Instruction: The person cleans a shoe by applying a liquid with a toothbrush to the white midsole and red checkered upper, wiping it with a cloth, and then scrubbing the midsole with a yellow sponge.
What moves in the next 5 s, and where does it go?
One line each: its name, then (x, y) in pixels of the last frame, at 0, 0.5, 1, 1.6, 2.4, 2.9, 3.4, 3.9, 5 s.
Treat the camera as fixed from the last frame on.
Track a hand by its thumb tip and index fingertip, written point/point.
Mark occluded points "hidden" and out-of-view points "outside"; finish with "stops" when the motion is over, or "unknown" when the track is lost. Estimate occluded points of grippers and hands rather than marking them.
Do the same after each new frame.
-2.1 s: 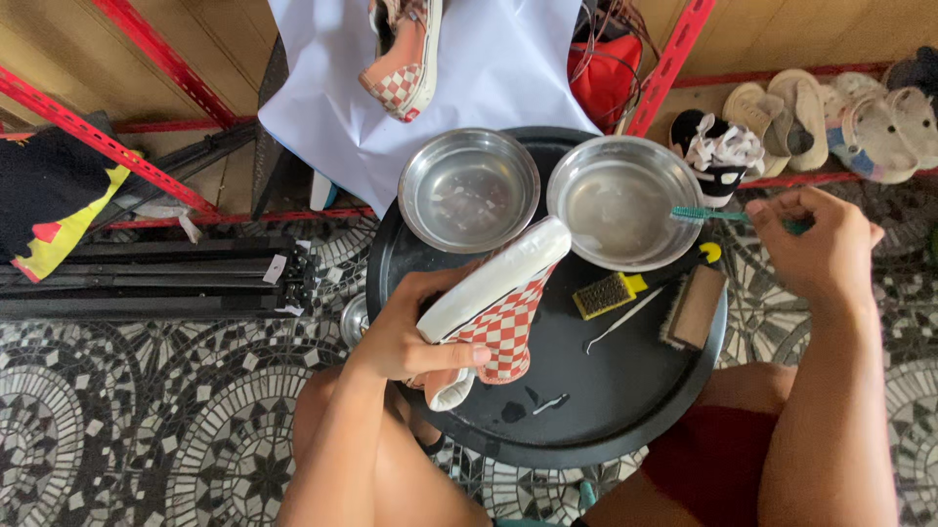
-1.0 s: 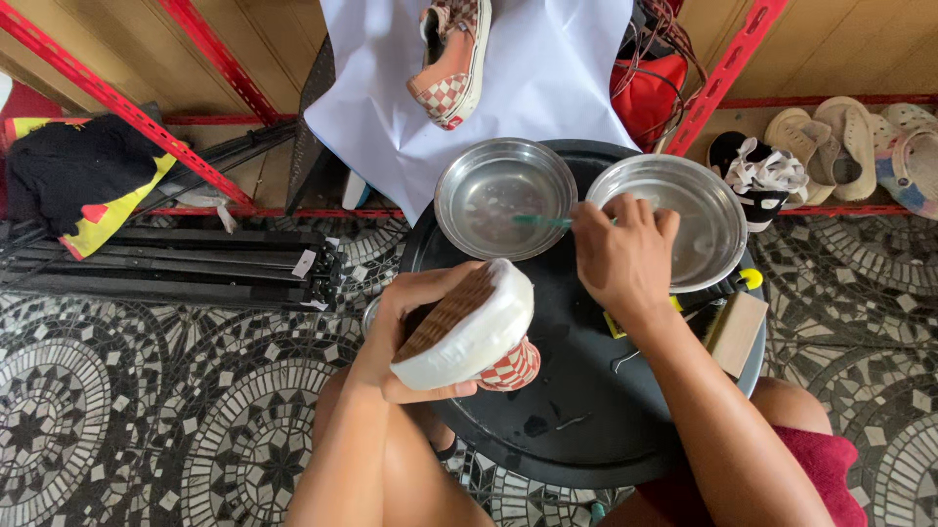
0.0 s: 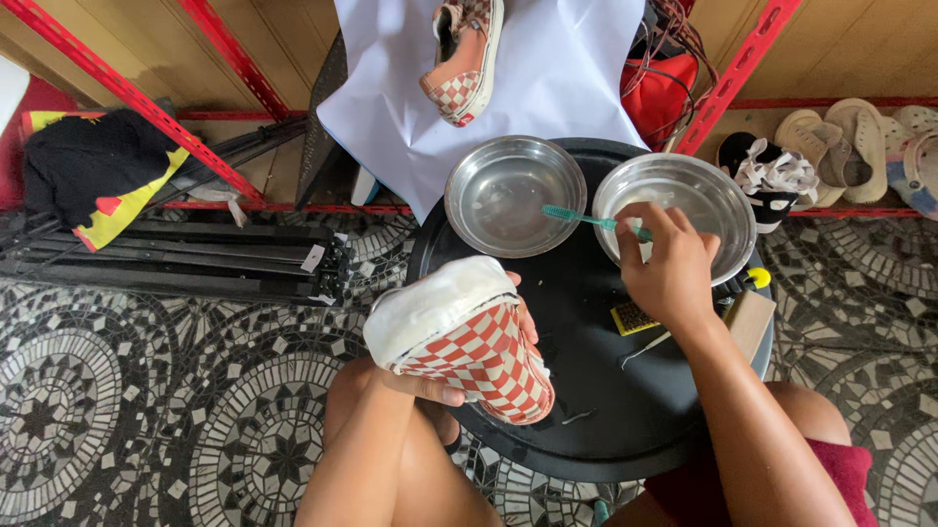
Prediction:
red checkered slip-on shoe: (462, 341) (466, 331) (509, 330) (501, 319) (527, 333) (538, 331) (525, 337) (530, 323) (535, 316)
teal toothbrush: (598, 221) (628, 197) (621, 257) (599, 259) (618, 247) (651, 249) (631, 266) (631, 274) (595, 289)
left hand: (466, 410)/(528, 299) (475, 366)/(515, 293) (499, 368)/(533, 307) (480, 370)/(509, 316) (507, 378)/(537, 321) (536, 361)/(561, 279) (539, 364)/(533, 353) (550, 351)/(547, 319) (559, 336)/(545, 310)
right hand: (619, 228)/(619, 220) (650, 204)/(645, 204) (643, 260)/(632, 260) (619, 267)/(614, 271) (634, 244)/(623, 246) (666, 252)/(668, 252) (656, 256)/(657, 262) (671, 250)/(667, 270) (631, 272)/(621, 287)

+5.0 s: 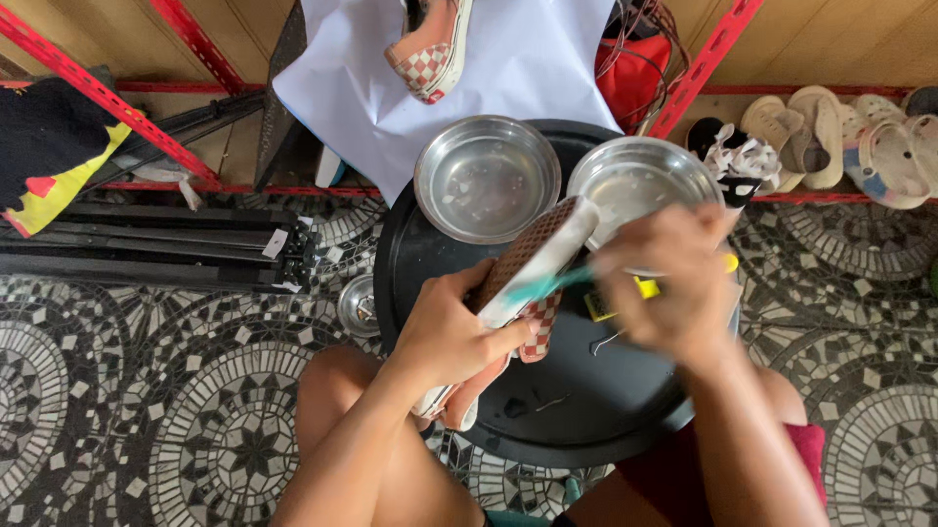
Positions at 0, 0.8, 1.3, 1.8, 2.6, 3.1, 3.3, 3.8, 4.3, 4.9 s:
red checkered slip-on shoe: (510, 305) (509, 302) (513, 303) (499, 301) (459, 276) (445, 277) stops
teal toothbrush: (572, 277) (620, 241) (641, 225) (690, 191) (748, 217) (757, 224) (752, 199) (543, 199) (572, 208) (579, 208)
left hand: (535, 325)/(520, 298) (538, 329)/(503, 275) (529, 328)/(522, 296) (519, 322)/(519, 281) (477, 298)/(471, 255) (465, 294)/(456, 269) (458, 291)/(450, 265) (471, 292)/(445, 243) (463, 290)/(437, 237) (471, 299)/(443, 244)
right hand: (608, 259)/(598, 275) (657, 225)/(647, 227) (679, 210)/(677, 227) (713, 189)/(710, 197) (774, 216)/(775, 225) (781, 224)/(783, 228) (780, 198)/(782, 203) (564, 219)/(551, 195) (603, 229)/(587, 200) (614, 231)/(594, 205)

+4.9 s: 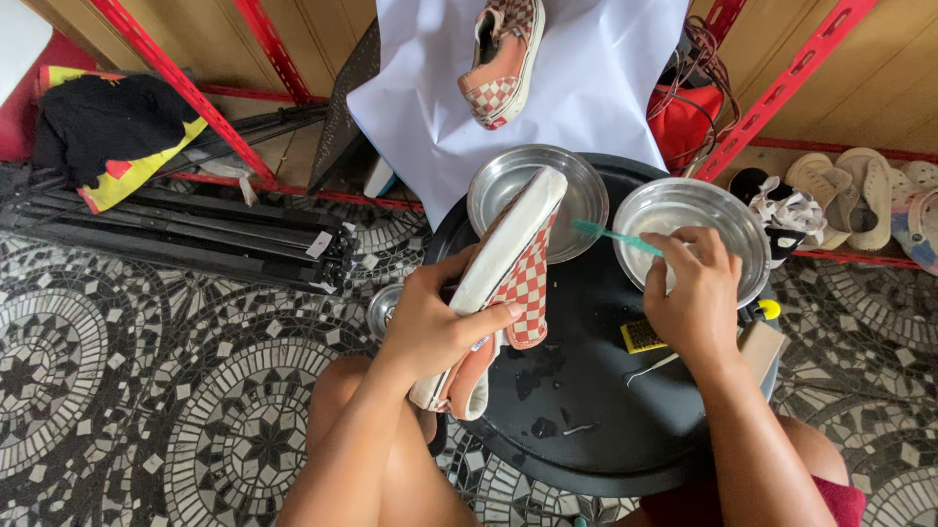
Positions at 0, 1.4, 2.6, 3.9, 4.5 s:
red checkered slip-on shoe: (498, 285) (511, 350) (551, 373) (529, 376) (527, 376)
teal toothbrush: (627, 240) (580, 298) (712, 208) (641, 299) (620, 302)
left hand: (526, 310)/(500, 258) (537, 361)/(518, 340) (578, 389)/(554, 388) (561, 395)/(538, 366) (567, 395)/(535, 361)
right hand: (659, 266)/(643, 239) (592, 275)/(606, 282) (691, 247)/(740, 206) (642, 280)/(671, 283) (620, 287)/(651, 287)

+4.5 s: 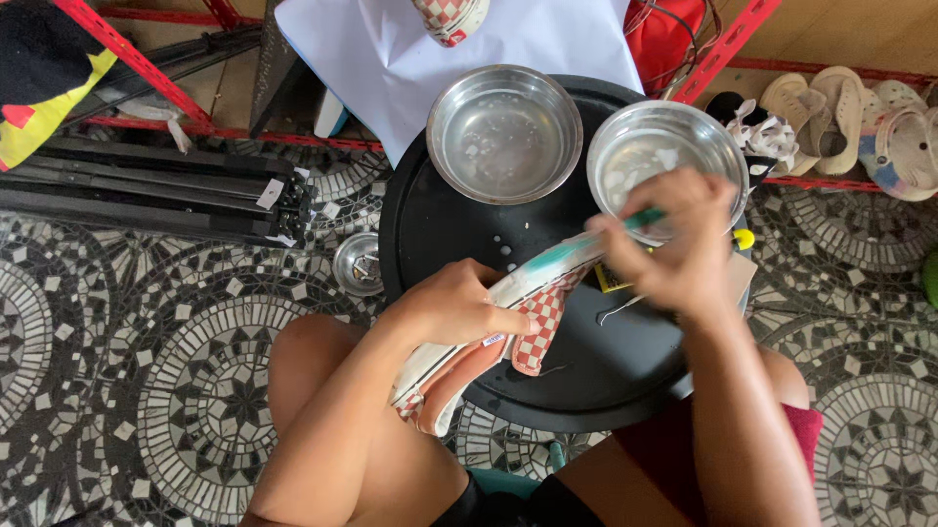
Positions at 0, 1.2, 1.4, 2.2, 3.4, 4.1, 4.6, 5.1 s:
red checkered slip-on shoe: (498, 322) (495, 317) (492, 313) (487, 306) (498, 293) (497, 298) (500, 299) (505, 300)
teal toothbrush: (594, 239) (607, 228) (600, 232) (584, 230) (594, 225) (586, 234) (651, 198) (616, 220)
left hand: (539, 340)/(507, 306) (530, 336)/(506, 313) (523, 326)/(509, 311) (512, 320)/(501, 308) (525, 310)/(513, 295) (526, 304)/(519, 293) (538, 315)/(518, 281) (542, 317)/(520, 283)
right hand: (594, 223)/(627, 221) (618, 208)/(643, 210) (602, 215)/(629, 217) (591, 205)/(616, 213) (608, 202)/(635, 215) (599, 217)/(625, 219) (661, 181)/(691, 188) (636, 202)/(661, 206)

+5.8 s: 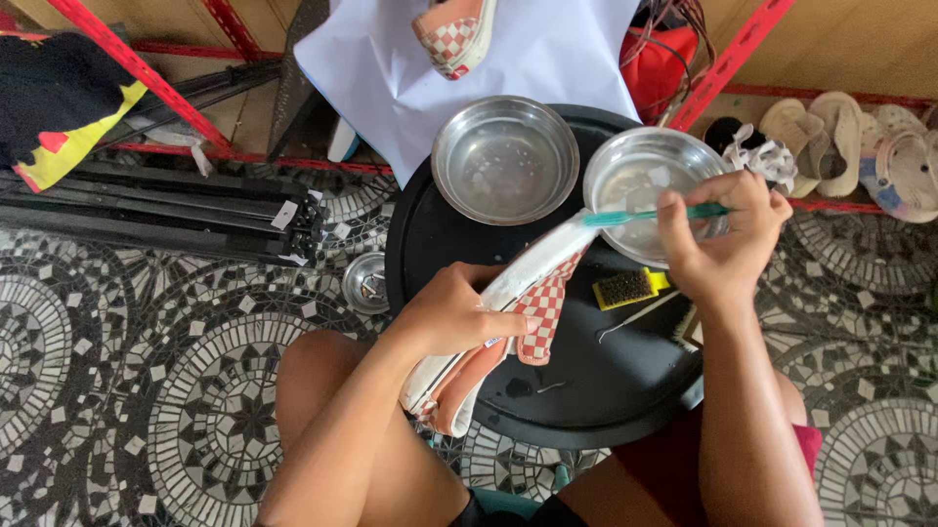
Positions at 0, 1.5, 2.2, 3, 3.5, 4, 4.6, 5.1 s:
teal toothbrush: (655, 215) (642, 205) (638, 203) (582, 255) (561, 273) (592, 248) (539, 279) (586, 242)
left hand: (533, 330)/(521, 296) (531, 327)/(516, 285) (524, 332)/(517, 291) (538, 328)/(516, 295) (538, 331)/(518, 307) (533, 328)/(509, 298) (524, 332)/(510, 304) (514, 330)/(501, 307)
right hand: (664, 196)/(693, 210) (659, 184)/(669, 199) (649, 182)/(661, 197) (594, 235)/(618, 235) (562, 258)/(594, 254) (605, 230)/(634, 232) (550, 266)/(573, 265) (601, 227)/(628, 228)

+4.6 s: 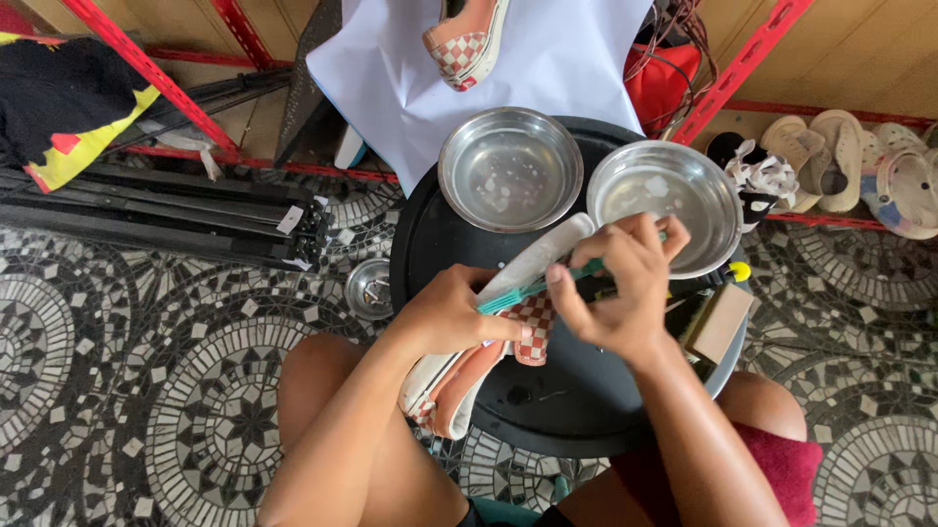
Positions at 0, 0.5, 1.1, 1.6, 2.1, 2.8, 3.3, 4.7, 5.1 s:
red checkered slip-on shoe: (495, 319) (493, 315) (497, 315) (497, 322) (500, 323) (504, 324) (500, 325) (499, 311) (484, 266)
teal toothbrush: (542, 285) (589, 250) (588, 250) (554, 273) (567, 268) (594, 255) (568, 269) (700, 189) (732, 200)
left hand: (527, 338)/(513, 310) (516, 335)/(504, 313) (523, 336)/(509, 309) (525, 336)/(518, 320) (525, 334)/(522, 312) (538, 343)/(517, 302) (535, 342)/(519, 304) (509, 329)/(520, 290) (502, 297)/(488, 266)
right hand: (553, 272)/(576, 272) (604, 235)/(631, 237) (607, 231)/(627, 236) (569, 253)/(583, 256) (579, 246)/(595, 246) (611, 236)/(632, 236) (573, 245)/(601, 251) (729, 180)/(725, 199) (753, 216)/(761, 206)

